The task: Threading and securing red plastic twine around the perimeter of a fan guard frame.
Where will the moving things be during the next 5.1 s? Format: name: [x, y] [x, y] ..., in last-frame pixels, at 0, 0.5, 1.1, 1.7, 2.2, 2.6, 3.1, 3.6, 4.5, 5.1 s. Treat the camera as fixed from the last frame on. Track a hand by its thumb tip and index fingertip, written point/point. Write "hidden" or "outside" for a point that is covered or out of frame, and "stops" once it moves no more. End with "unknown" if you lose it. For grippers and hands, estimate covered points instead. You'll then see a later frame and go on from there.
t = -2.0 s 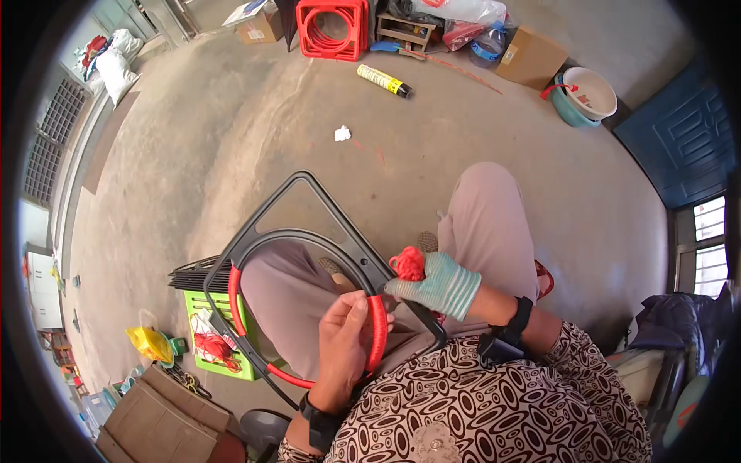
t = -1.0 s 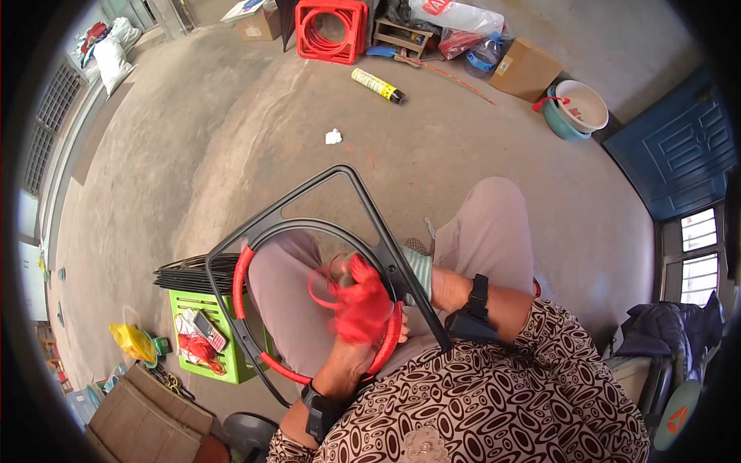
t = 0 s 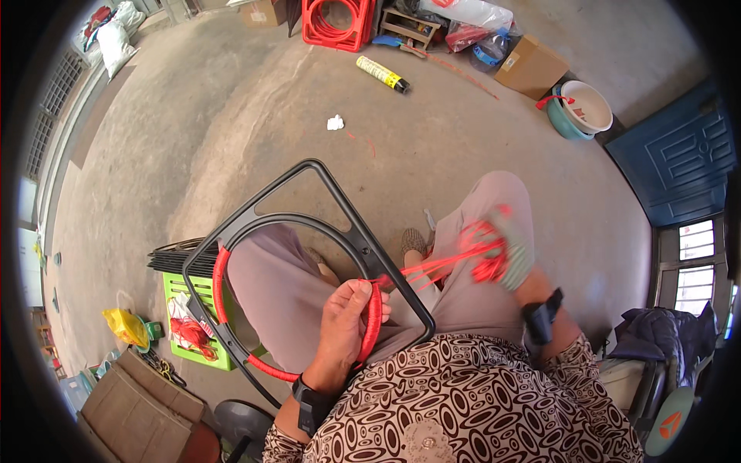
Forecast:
black plastic fan guard frame: [299, 285] [297, 284] [302, 281] [300, 280] [299, 279] [306, 280] [307, 281] [312, 279] [302, 281] [295, 285]
bundle of red plastic twine: [486, 252] [594, 214] [424, 290] [423, 287] [428, 263] [424, 249] [421, 236] [352, 281] [402, 310] [562, 218]
left hand: [366, 282]/[375, 290] [359, 281]/[364, 286] [368, 284]/[373, 291] [366, 284]/[368, 284] [366, 280]/[376, 284] [373, 280]/[384, 290] [379, 284]/[390, 289] [384, 286]/[396, 288] [369, 282]/[374, 286] [358, 279]/[369, 287]
right hand: [496, 220]/[483, 228] [609, 186]/[600, 192] [401, 285]/[395, 290] [401, 278]/[397, 285] [415, 242]/[411, 250] [411, 227]/[411, 229] [417, 236]/[424, 224] [376, 228]/[359, 253] [422, 309]/[416, 299] [573, 196]/[566, 201]

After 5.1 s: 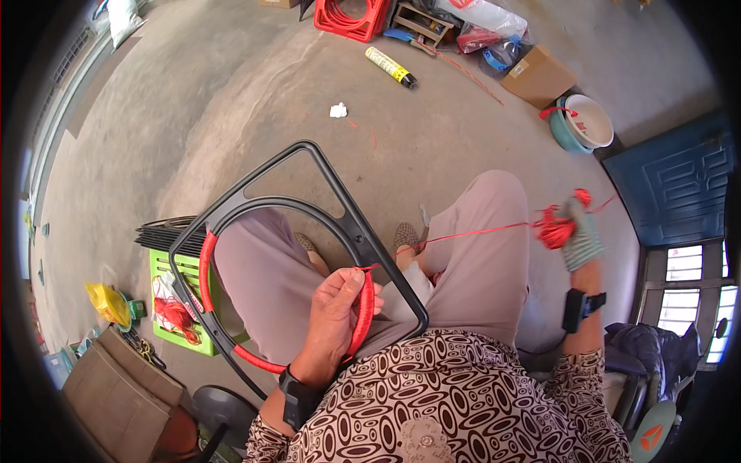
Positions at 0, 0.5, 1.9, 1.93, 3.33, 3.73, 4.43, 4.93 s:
black plastic fan guard frame: [289, 273] [294, 272] [305, 281] [306, 280] [285, 263] [300, 273] [300, 270] [303, 264]
bundle of red plastic twine: [557, 225] [414, 282] [435, 254] [433, 250] [420, 273] [421, 257] [346, 246] [358, 275]
left hand: [355, 271]/[365, 280] [363, 276]/[370, 284] [377, 285]/[393, 294] [378, 287]/[394, 295] [354, 306]/[364, 316] [392, 326]/[394, 318] [390, 296]/[394, 303] [386, 305]/[376, 326]
right hand: [570, 204]/[562, 209] [396, 273]/[385, 276] [429, 225]/[423, 234] [426, 223]/[420, 229] [396, 275]/[395, 276] [386, 271]/[392, 269] [354, 273]/[349, 244] [403, 217]/[386, 205]

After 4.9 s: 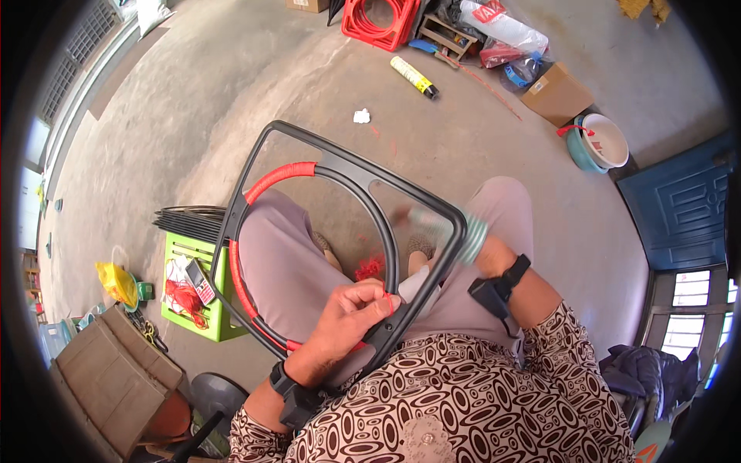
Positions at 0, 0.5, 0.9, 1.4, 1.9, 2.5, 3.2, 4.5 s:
black plastic fan guard frame: [320, 255] [313, 261] [299, 263] [292, 257] [205, 287] [280, 269] [291, 286] [298, 273]
bundle of red plastic twine: [370, 270] [370, 270] [418, 253] [454, 265] [513, 217] [493, 251] [357, 232] [351, 204]
left hand: [395, 300]/[383, 319] [361, 296]/[378, 299] [367, 284]/[365, 281] [335, 293]/[329, 297] [194, 291]/[208, 283] [329, 267]/[333, 275] [358, 297]/[365, 295] [355, 278]/[370, 283]
right hand: [417, 219]/[401, 207] [423, 246]/[414, 250] [452, 284]/[449, 284] [466, 252]/[464, 247] [500, 208]/[508, 201] [512, 240]/[496, 221] [368, 249]/[350, 238] [404, 165]/[396, 173]

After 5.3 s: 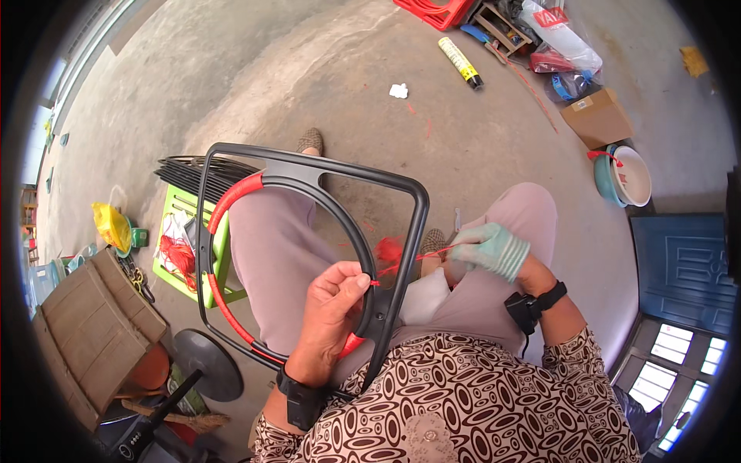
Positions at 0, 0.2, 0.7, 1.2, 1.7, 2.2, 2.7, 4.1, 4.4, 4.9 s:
black plastic fan guard frame: [299, 266] [300, 267] [240, 269] [216, 270] [271, 257] [307, 251] [315, 253] [297, 255] [308, 251] [303, 251]
bundle of red plastic twine: [389, 251] [465, 215] [467, 227] [529, 270] [546, 253] [453, 265] [381, 257] [543, 217] [397, 231] [360, 223]
left hand: [365, 274]/[368, 275] [364, 280]/[360, 278] [239, 277]/[254, 272] [202, 276]/[210, 265] [277, 258]/[280, 257] [372, 265]/[374, 268] [384, 264]/[389, 269] [367, 265]/[365, 267] [380, 270]/[377, 279] [360, 254]/[374, 271]
right hand: [458, 255]/[455, 258] [483, 238]/[481, 237] [503, 223]/[508, 218] [546, 250]/[534, 246] [566, 224]/[555, 214] [444, 256]/[446, 237] [378, 228]/[361, 182] [549, 193]/[533, 198] [398, 227]/[381, 213] [397, 185]/[375, 189]

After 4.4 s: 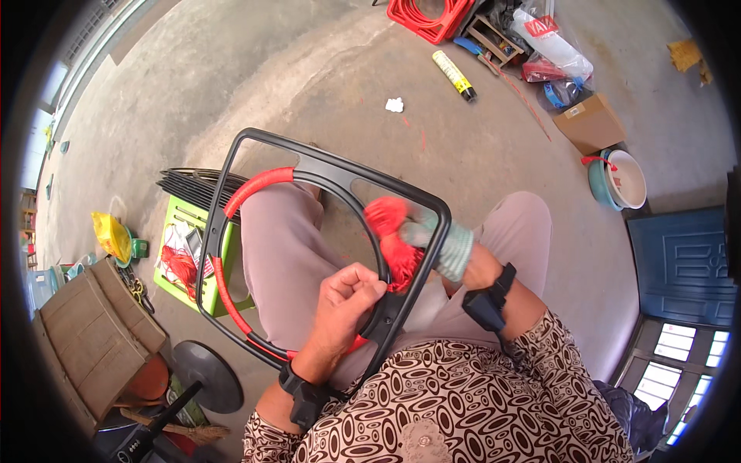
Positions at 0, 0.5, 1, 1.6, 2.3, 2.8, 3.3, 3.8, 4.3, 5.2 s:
black plastic fan guard frame: [308, 262] [303, 261] [293, 267] [306, 263] [299, 261] [298, 263] [299, 262] [303, 263] [299, 262] [296, 265]
bundle of red plastic twine: [394, 241] [357, 234] [565, 216] [392, 245] [376, 249] [529, 206] [500, 222] [371, 266] [378, 194] [493, 239]
left hand: [378, 278]/[375, 287] [358, 264]/[372, 280] [347, 269]/[364, 278] [374, 278]/[373, 283] [359, 262]/[372, 276] [367, 278]/[372, 276] [368, 269]/[371, 277] [373, 276]/[378, 293] [368, 275]/[379, 286] [366, 268]/[370, 275]
right hand: [394, 237]/[378, 224] [393, 197]/[372, 201] [569, 188]/[554, 179] [397, 251]/[381, 234] [373, 201]/[355, 213] [544, 171]/[536, 179] [520, 182]/[500, 186] [358, 252]/[348, 247] [382, 206]/[377, 196] [500, 212]/[488, 206]

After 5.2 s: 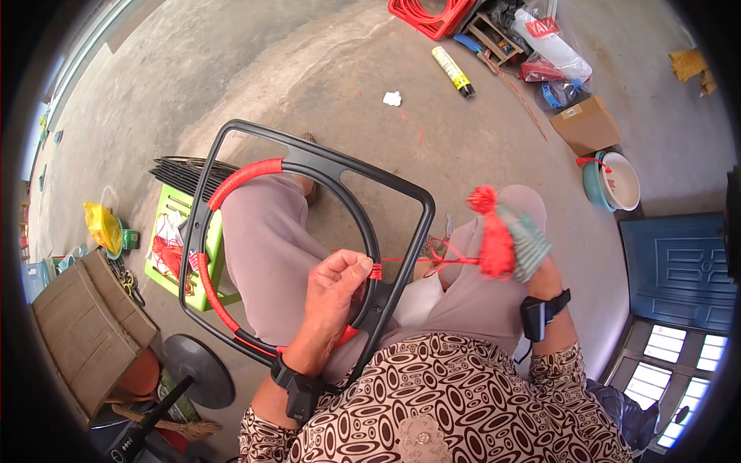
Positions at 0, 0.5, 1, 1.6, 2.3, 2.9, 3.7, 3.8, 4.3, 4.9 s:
bundle of red plastic twine: [493, 235] [365, 241] [407, 177] [515, 258] [374, 246] [472, 220] [476, 221] [457, 230] [485, 260] [452, 273]
left hand: [366, 259]/[370, 267] [369, 259]/[372, 278] [371, 265]/[388, 269] [371, 256]/[380, 268] [360, 250]/[371, 270] [368, 262]/[383, 264] [365, 265]/[367, 270] [341, 260]/[343, 266] [326, 245]/[331, 252] [347, 250]/[336, 243]
right hand: [501, 208]/[489, 201] [362, 236]/[352, 233] [440, 150]/[420, 155] [516, 226]/[491, 239] [366, 231]/[352, 234] [501, 180]/[475, 199] [513, 184]/[494, 182] [497, 191]/[476, 188] [519, 215]/[497, 212] [439, 292]/[443, 266]

